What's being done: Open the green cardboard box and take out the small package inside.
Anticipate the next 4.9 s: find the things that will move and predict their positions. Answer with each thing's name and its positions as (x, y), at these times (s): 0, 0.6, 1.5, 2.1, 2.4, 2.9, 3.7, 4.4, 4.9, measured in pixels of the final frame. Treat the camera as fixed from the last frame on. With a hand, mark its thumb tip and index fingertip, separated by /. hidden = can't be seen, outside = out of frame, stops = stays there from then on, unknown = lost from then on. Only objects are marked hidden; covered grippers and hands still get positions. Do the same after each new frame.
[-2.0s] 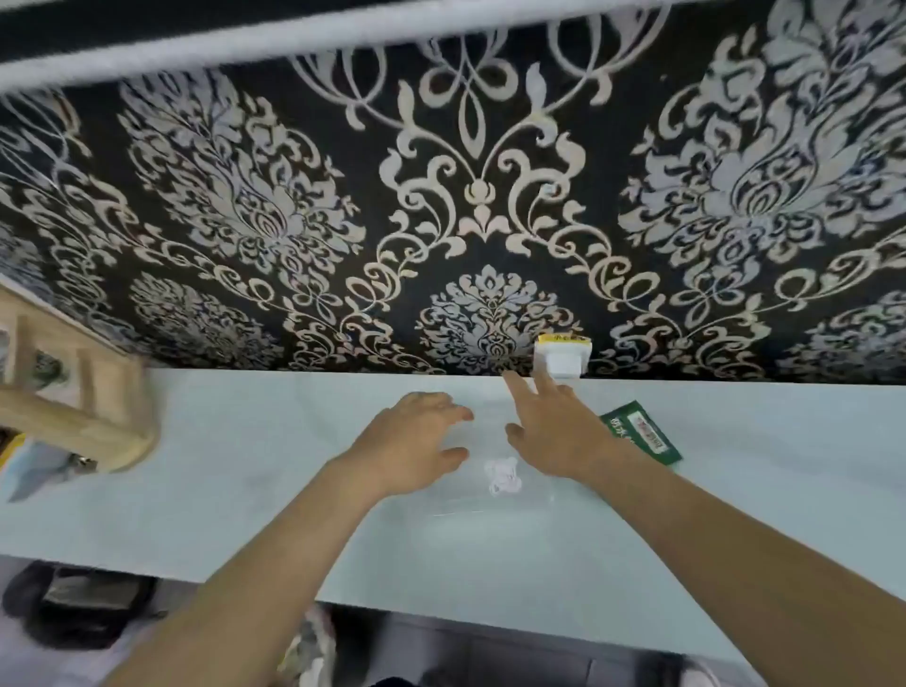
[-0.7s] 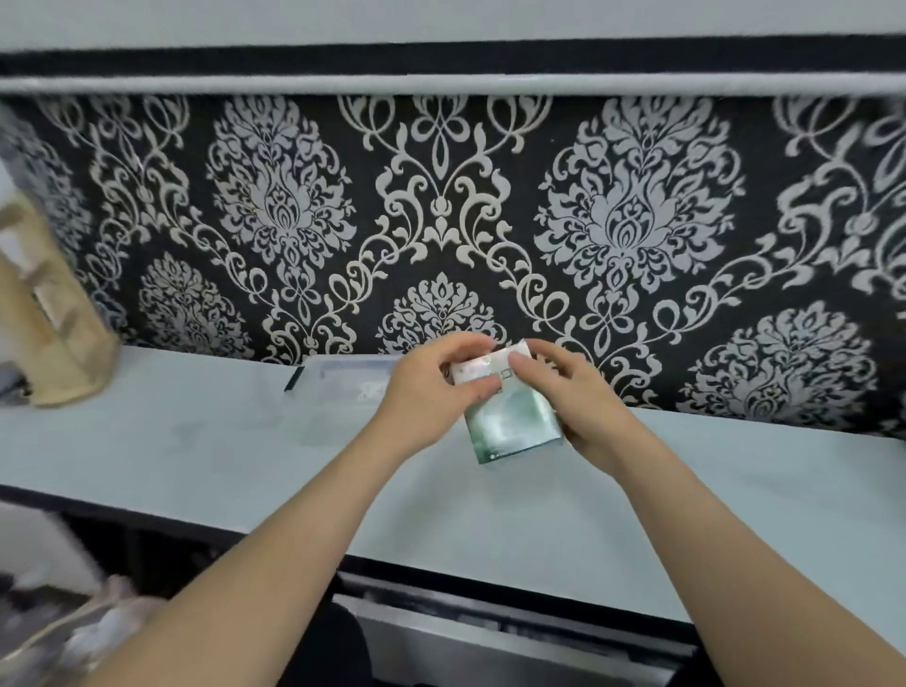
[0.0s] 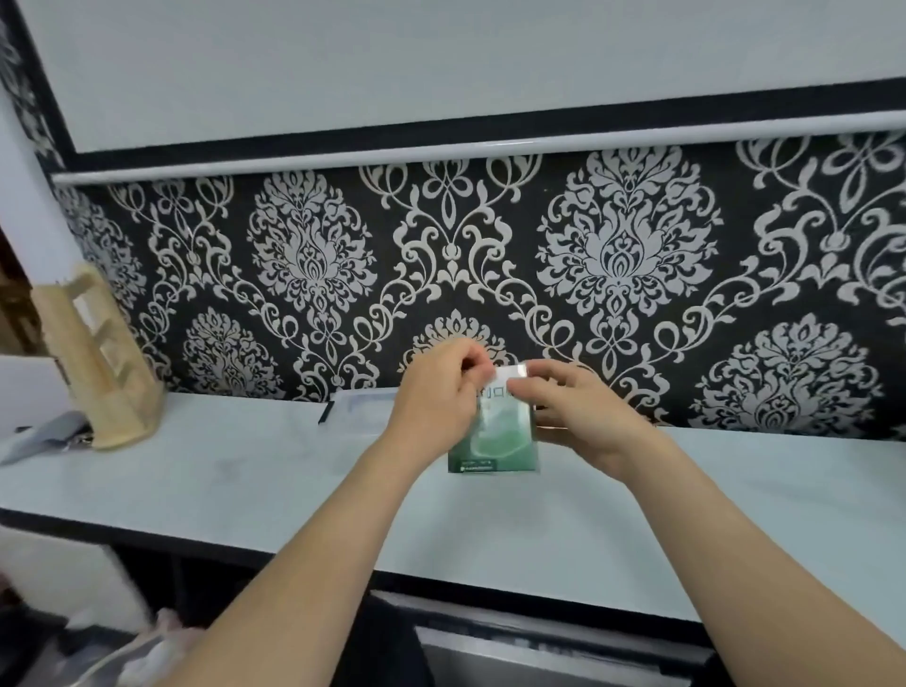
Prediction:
green cardboard bandage box: (494, 425) (502, 454) (502, 463) (511, 467) (503, 467) (513, 459) (520, 462) (516, 453) (515, 445)
left hand: (483, 365)/(489, 374) (505, 418)/(504, 404) (464, 399)/(473, 393) (462, 397)/(460, 395) (490, 395)/(491, 400) (473, 419)/(490, 406) (488, 418)/(488, 411) (483, 409)/(494, 399) (505, 432)/(517, 424)
right hand: (506, 388)/(502, 379) (517, 453)/(504, 410) (502, 433)/(507, 392) (532, 411)/(531, 382) (533, 427)/(527, 414) (546, 421)/(526, 398) (534, 413)/(525, 394) (512, 460)/(517, 395) (507, 455)/(517, 388)

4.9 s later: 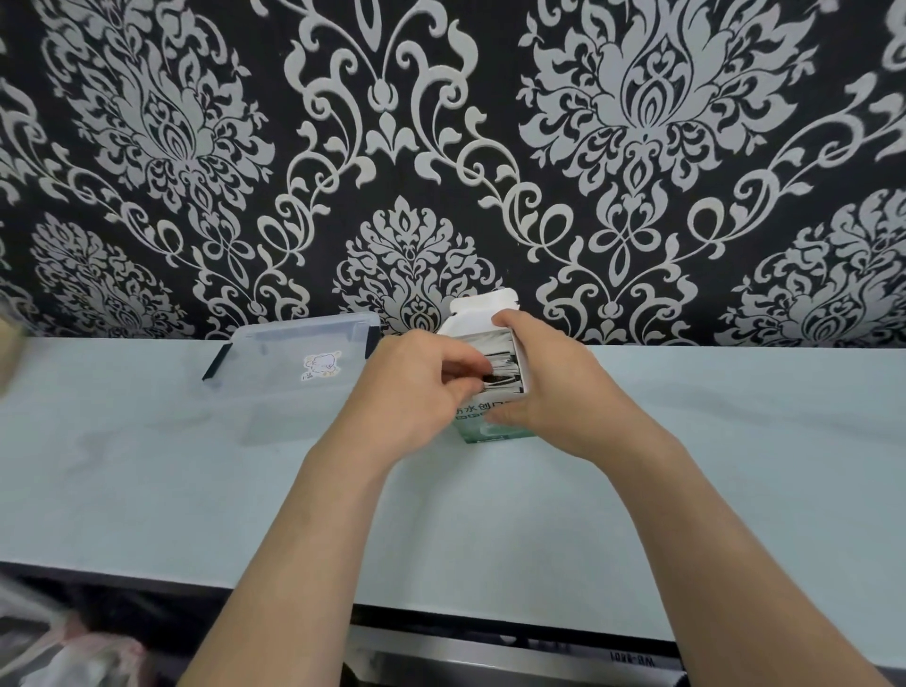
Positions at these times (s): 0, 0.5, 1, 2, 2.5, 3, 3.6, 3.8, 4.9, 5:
green cardboard bandage box: (493, 390) (494, 383) (509, 378) (559, 330) (545, 351) (538, 354) (573, 345) (587, 337) (544, 347) (539, 351)
bunch of bandage packets: hidden hidden (489, 357) (507, 421) (507, 435) (507, 435) (507, 435) (507, 435) hidden hidden
bunch of bandage packets: hidden hidden hidden hidden hidden (531, 373) (493, 335) (486, 383) (512, 450) (512, 450)
left hand: (476, 382)/(495, 369) (475, 357)/(487, 361) (485, 352)/(483, 335) (503, 428)/(498, 384) (525, 375)/(537, 354) (532, 375)/(541, 364) (448, 300)/(440, 294) (449, 329)/(441, 324) (520, 373)/(520, 363) (508, 388)/(515, 376)
right hand: (481, 414)/(493, 313) (487, 403)/(491, 305) (504, 396)/(511, 309) (550, 374)/(569, 290) (527, 398)/(545, 301) (526, 410)/(526, 307) (560, 389)/(562, 318) (582, 377)/(586, 318) (521, 394)/(529, 325) (530, 405)/(527, 331)

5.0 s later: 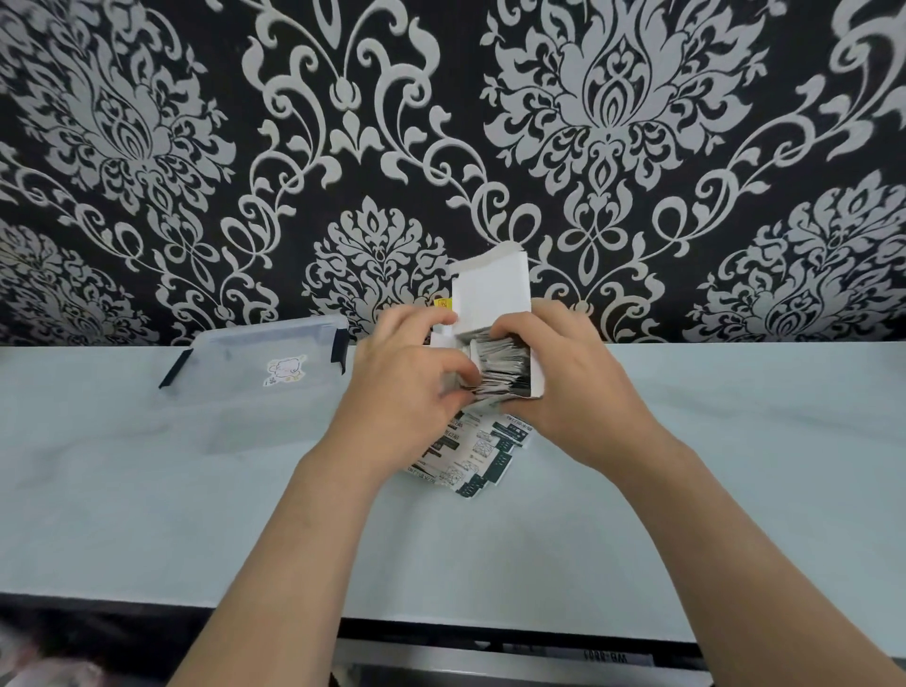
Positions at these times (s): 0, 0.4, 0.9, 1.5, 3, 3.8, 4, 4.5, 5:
green cardboard bandage box: (505, 351) (510, 352) (520, 342) (569, 336) (549, 337) (482, 347) (491, 339) (501, 335) (503, 340)
bunch of bandage packets: hidden (493, 361) (500, 356) (459, 427) (460, 432) hidden hidden hidden hidden
bunch of bandage packets: hidden hidden hidden hidden hidden (469, 357) (462, 349) (439, 352) (418, 424)
left hand: (475, 388)/(482, 377) (469, 359)/(471, 360) (509, 360)/(506, 344) (427, 415)/(433, 387) (423, 406)/(413, 364) (464, 345)/(470, 314) (424, 331)/(442, 309) (407, 352)/(415, 329) (343, 438)/(407, 396)
right hand: (497, 406)/(492, 330) (492, 399)/(494, 326) (506, 389)/(508, 328) (568, 381)/(574, 336) (558, 384)/(557, 297) (507, 393)/(478, 306) (504, 383)/(489, 300) (502, 381)/(493, 331) (502, 385)/(505, 343)

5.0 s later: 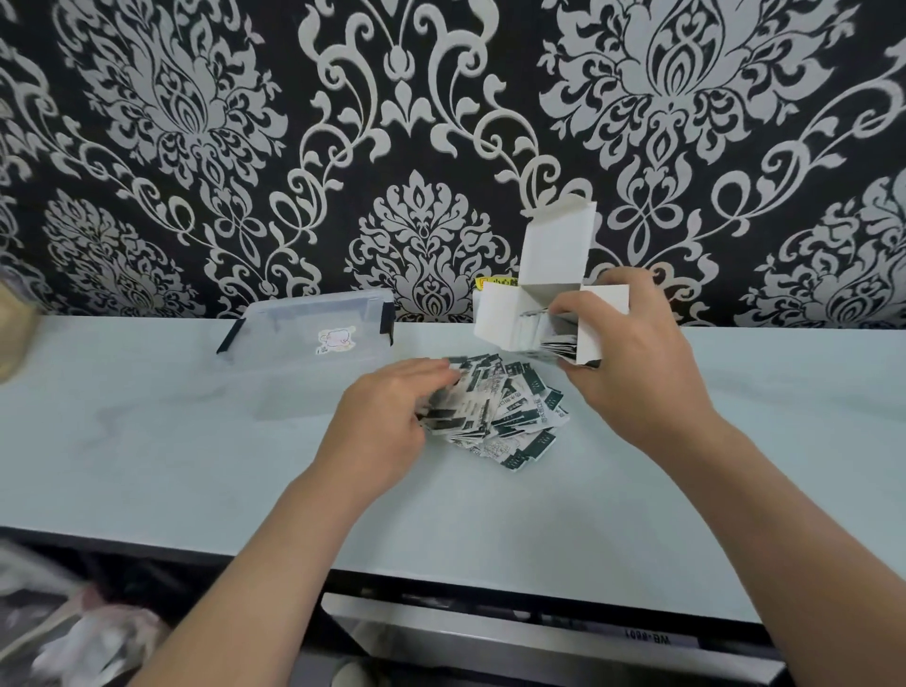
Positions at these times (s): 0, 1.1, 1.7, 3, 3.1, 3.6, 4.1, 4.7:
green cardboard bandage box: (556, 314) (542, 326) (566, 323) (574, 323) (581, 324) (514, 328) (481, 343) (512, 324)
bunch of bandage packets: hidden hidden hidden hidden hidden hidden (480, 386) (437, 372)
left hand: (394, 407)/(456, 368) (529, 341)/(524, 328) (486, 336)/(503, 308) (419, 328)/(435, 319) (406, 337)/(421, 325) (438, 369)/(459, 337) (475, 374)/(492, 359) (396, 368)/(401, 367)
right hand: (554, 360)/(558, 317) (576, 386)/(545, 298) (590, 379)/(585, 273) (594, 379)/(598, 267) (604, 379)/(612, 266) (558, 376)/(543, 266) (518, 381)/(475, 292) (513, 371)/(535, 278)

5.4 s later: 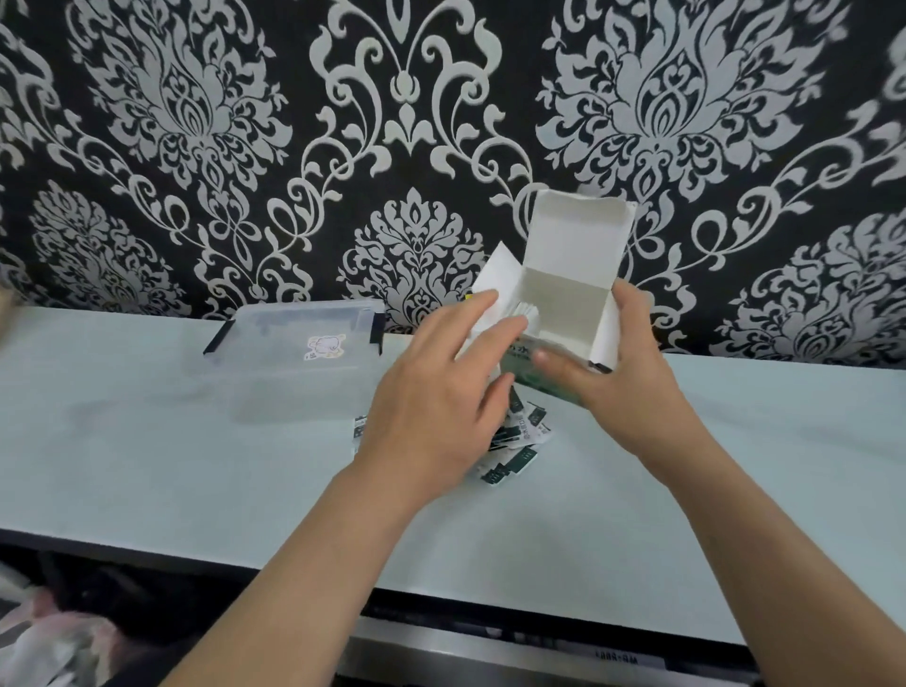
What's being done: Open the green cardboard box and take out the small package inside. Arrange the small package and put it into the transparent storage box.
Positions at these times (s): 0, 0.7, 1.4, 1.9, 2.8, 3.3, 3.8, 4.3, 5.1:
green cardboard bandage box: (558, 323) (567, 348) (553, 332) (611, 327) (672, 309) (593, 325) (574, 335) (556, 335) (558, 330)
left hand: (501, 369)/(510, 320) (511, 380)/(531, 353) (523, 338)/(521, 364) (575, 349)/(580, 353) (627, 367)/(641, 330) (578, 347)/(599, 305) (583, 316)/(585, 294) (498, 315)/(514, 308) (438, 424)/(397, 431)
right hand: (533, 351)/(581, 275) (579, 359)/(615, 306) (542, 397)/(576, 329) (613, 384)/(638, 313) (694, 369)/(707, 301) (626, 307)/(613, 316) (622, 317)/(624, 322) (577, 288)/(598, 244) (475, 397)/(468, 386)

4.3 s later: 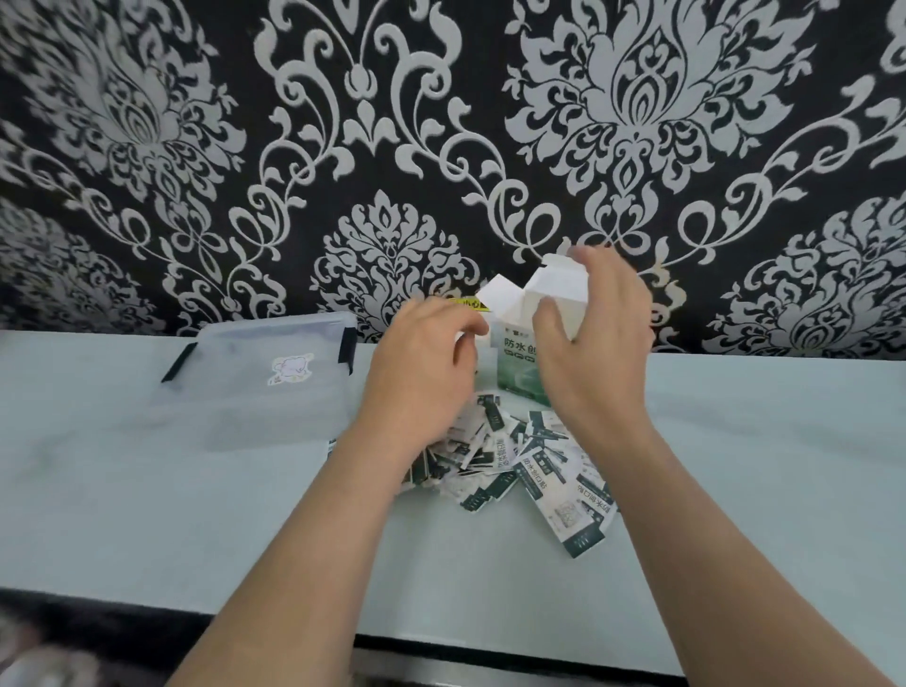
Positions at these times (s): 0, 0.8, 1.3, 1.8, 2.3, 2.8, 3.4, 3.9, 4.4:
stack of bandage packets: hidden (418, 422) (448, 413) (425, 357) (415, 358) (442, 369) (390, 413) (351, 341) (364, 342)
left hand: (469, 330)/(486, 320) (412, 447)/(368, 457) (419, 395)/(416, 414) (405, 343)/(422, 339) (400, 329)/(412, 325) (425, 356)/(432, 314) (430, 463)/(413, 325) (182, 353)/(189, 350) (134, 381)/(158, 359)
right hand: (551, 298)/(572, 249) (451, 415)/(444, 402) (434, 362)/(430, 391) (431, 361)/(441, 360) (416, 381)/(440, 382) (425, 364)/(400, 342) (366, 396)/(349, 400) (314, 343)/(345, 358) (358, 353)/(350, 371)

